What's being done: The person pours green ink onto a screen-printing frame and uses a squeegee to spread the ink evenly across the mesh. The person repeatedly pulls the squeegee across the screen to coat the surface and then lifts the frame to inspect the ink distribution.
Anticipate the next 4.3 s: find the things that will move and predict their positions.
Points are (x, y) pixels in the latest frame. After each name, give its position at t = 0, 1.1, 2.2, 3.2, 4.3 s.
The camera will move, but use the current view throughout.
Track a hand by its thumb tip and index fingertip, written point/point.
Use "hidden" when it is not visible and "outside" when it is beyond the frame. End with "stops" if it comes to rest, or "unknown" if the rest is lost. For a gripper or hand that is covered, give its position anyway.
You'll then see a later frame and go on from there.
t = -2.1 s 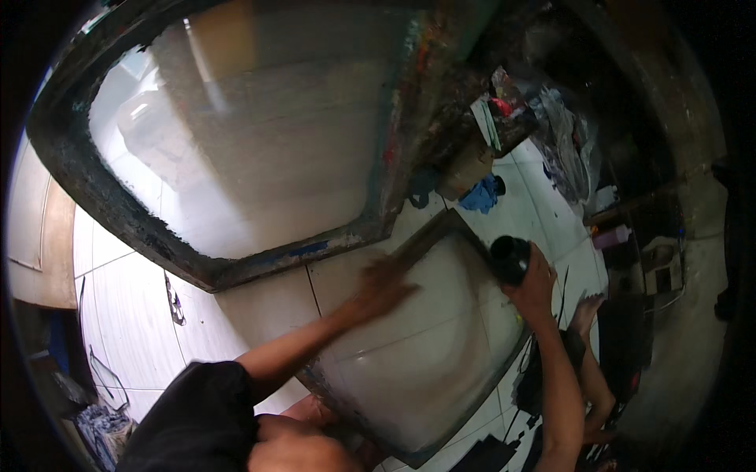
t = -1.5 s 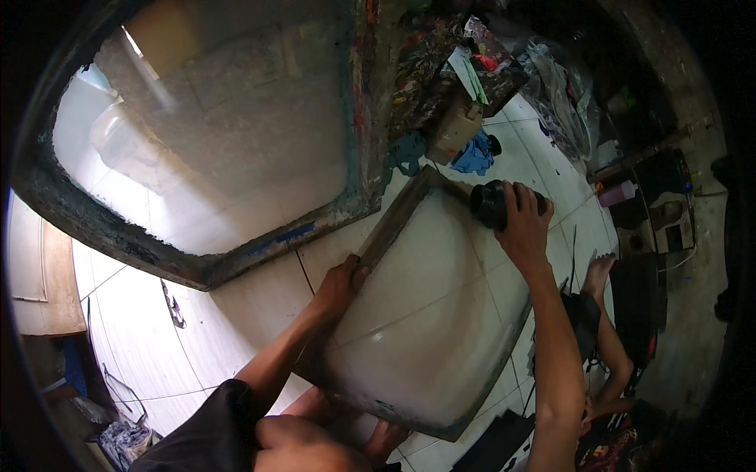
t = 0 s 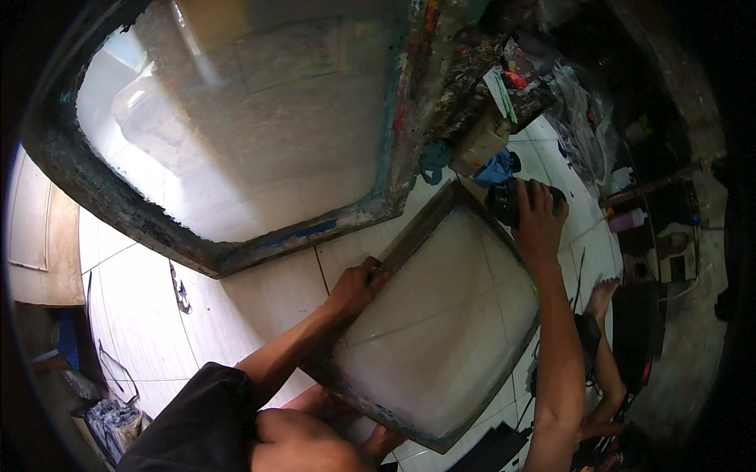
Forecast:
black ink jar: (520, 203) (584, 281) (544, 222) (630, 293) (519, 407)
left hand: (387, 274)/(378, 265) (382, 272)/(373, 263) (382, 274)/(373, 266) (385, 274)/(373, 261) (437, 359)/(450, 355)
right hand: (521, 224)/(523, 181) (576, 301)/(591, 262) (538, 247)/(556, 204) (641, 314)/(646, 299) (475, 378)/(483, 363)

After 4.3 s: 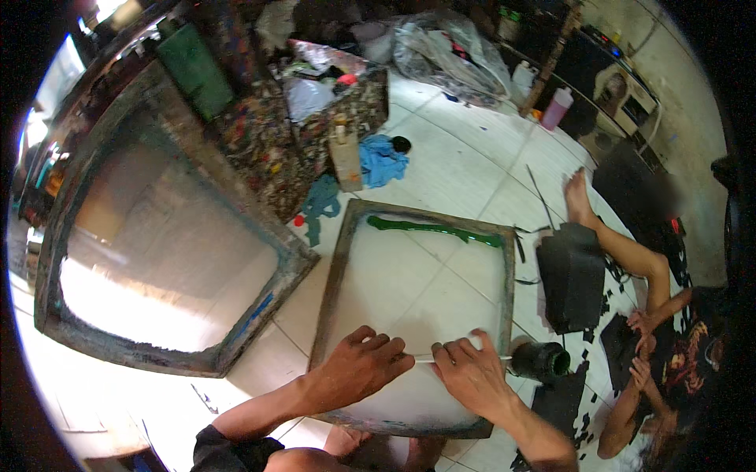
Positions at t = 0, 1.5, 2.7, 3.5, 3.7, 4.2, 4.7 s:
white triangular squeegee: (428, 358) (358, 416) (395, 219) (378, 340) (362, 410) (357, 417) (389, 226)
left hand: (385, 364)/(397, 356) (324, 317)/(325, 313) stops
right hand: (446, 363)/(446, 345) (363, 427)/(361, 416) (402, 230)/(396, 221) (387, 350)/(384, 343) (371, 419)/(367, 409) (367, 422)/(368, 417) (398, 237)/(392, 232)

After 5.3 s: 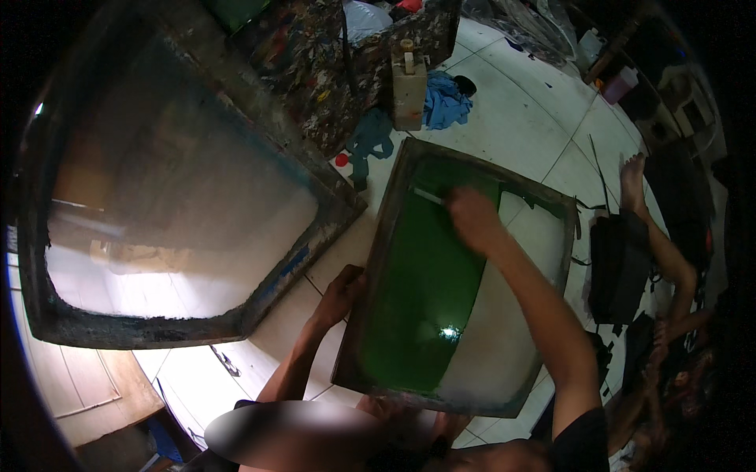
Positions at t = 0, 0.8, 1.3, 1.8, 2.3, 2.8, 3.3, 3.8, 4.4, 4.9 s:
white triangular squeegee: (446, 203) (461, 311) (516, 201) (466, 381) (459, 391) (456, 397) (517, 194) (526, 183) (462, 395) (515, 245)
left hand: (365, 277)/(364, 273) (357, 267)/(355, 261) (353, 270)/(352, 266) (392, 257)/(390, 232) (462, 234)/(457, 208) (387, 225)/(370, 202) (372, 249)/(362, 233) (451, 255)/(448, 226) (365, 234)/(363, 221) (363, 239)/(364, 230)
right hand: (457, 214)/(455, 212) (471, 318)/(476, 314) (525, 209)/(523, 209) (469, 396)/(467, 381) (464, 404)/(463, 390) (466, 408)/(462, 395) (522, 207)/(520, 200) (528, 193)/(525, 191) (466, 406)/(463, 391) (525, 257)/(524, 255)

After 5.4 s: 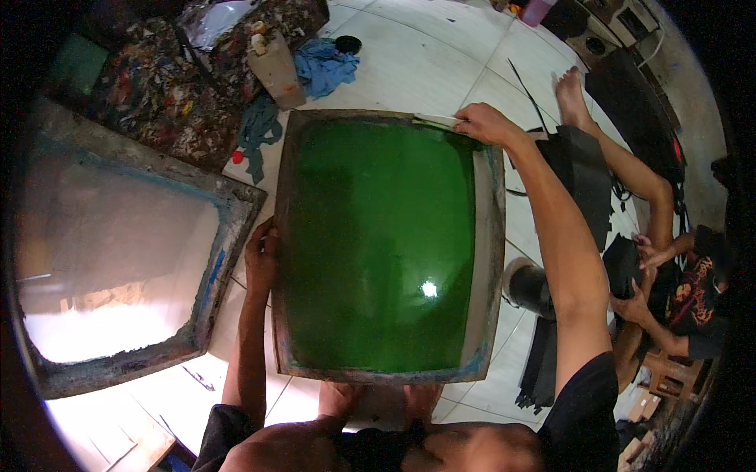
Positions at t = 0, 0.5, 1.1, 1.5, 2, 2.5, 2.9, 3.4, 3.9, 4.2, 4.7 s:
white triangular squeegee: (455, 124) (449, 241) (430, 353) (429, 375) (437, 138) (451, 120) (445, 281) (455, 282) (438, 348) (387, 304) (393, 244)
right hand: (457, 130)/(457, 124) (460, 248)/(460, 245) (439, 361)/(437, 350) (436, 383)/(433, 370) (445, 148)/(441, 146) (453, 122)/(454, 121) (456, 288)/(452, 281) (460, 306)/(466, 304) (431, 347)/(437, 351) (391, 323)/(398, 322) (403, 253)/(400, 244)

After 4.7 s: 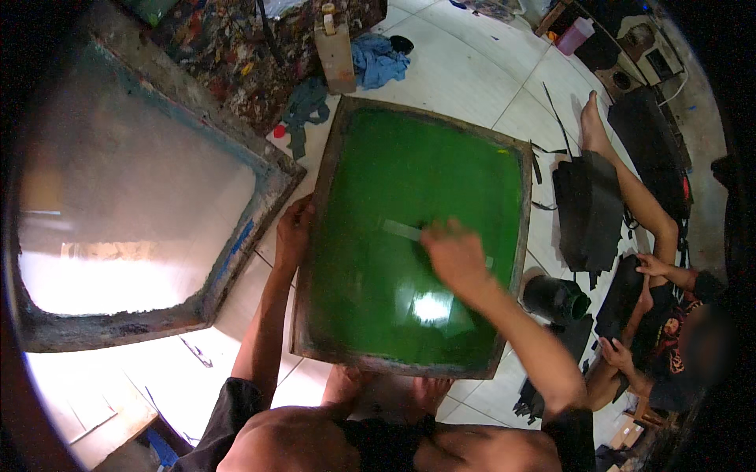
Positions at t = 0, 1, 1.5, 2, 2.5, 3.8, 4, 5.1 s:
small wooden screen-printing frame: (413, 240) (415, 230) (414, 245) (416, 248) (415, 244) (403, 244) (408, 242) (423, 73)
white triangular squeegee: (425, 237) (367, 348) (477, 202) (461, 374) (602, 344) (567, 336) (501, 369) (432, 268)
left hand: (311, 207)/(312, 199) (311, 209)/(312, 200) (305, 209)/(305, 198) (305, 204)/(306, 194) (302, 209)/(301, 202) (278, 227)/(285, 219) (280, 336)/(274, 316) unknown
right hand: (433, 246)/(431, 238) (377, 341)/(377, 335) (488, 211)/(489, 209) (471, 382)/(471, 379) (588, 347)/(591, 338) (570, 341)/(572, 334) (503, 378)/(502, 377) (430, 279)/(437, 284)

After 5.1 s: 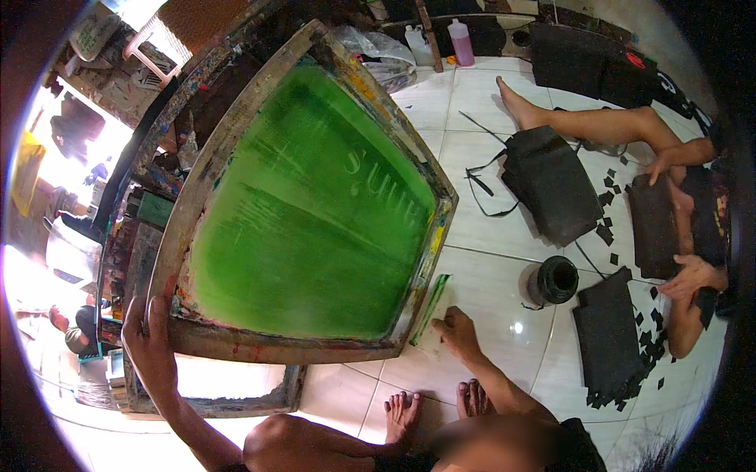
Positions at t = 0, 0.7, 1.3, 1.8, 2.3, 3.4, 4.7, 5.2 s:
small wooden screen-printing frame: (310, 212) (299, 210) (259, 207) (269, 214) (304, 209) (284, 214) (297, 207) (280, 215)
white triangular squeegee: (432, 314) (397, 310) (298, 283) (249, 242) (431, 252) (283, 150) (413, 224) (336, 154)
left hand: (154, 309)/(134, 294) (159, 303)/(148, 302) (180, 301)/(166, 317) (174, 300)/(166, 316) (159, 309)/(141, 303) (175, 307)/(160, 326) (162, 311)/(145, 298) (180, 310)/(163, 327)
right hand: (433, 323)/(444, 325) (394, 314)/(402, 322) (298, 283)/(298, 288) (257, 221)/(246, 223) (431, 250)/(435, 254) (280, 138)/(281, 147) (411, 219)/(414, 226) (333, 144)/(344, 153)

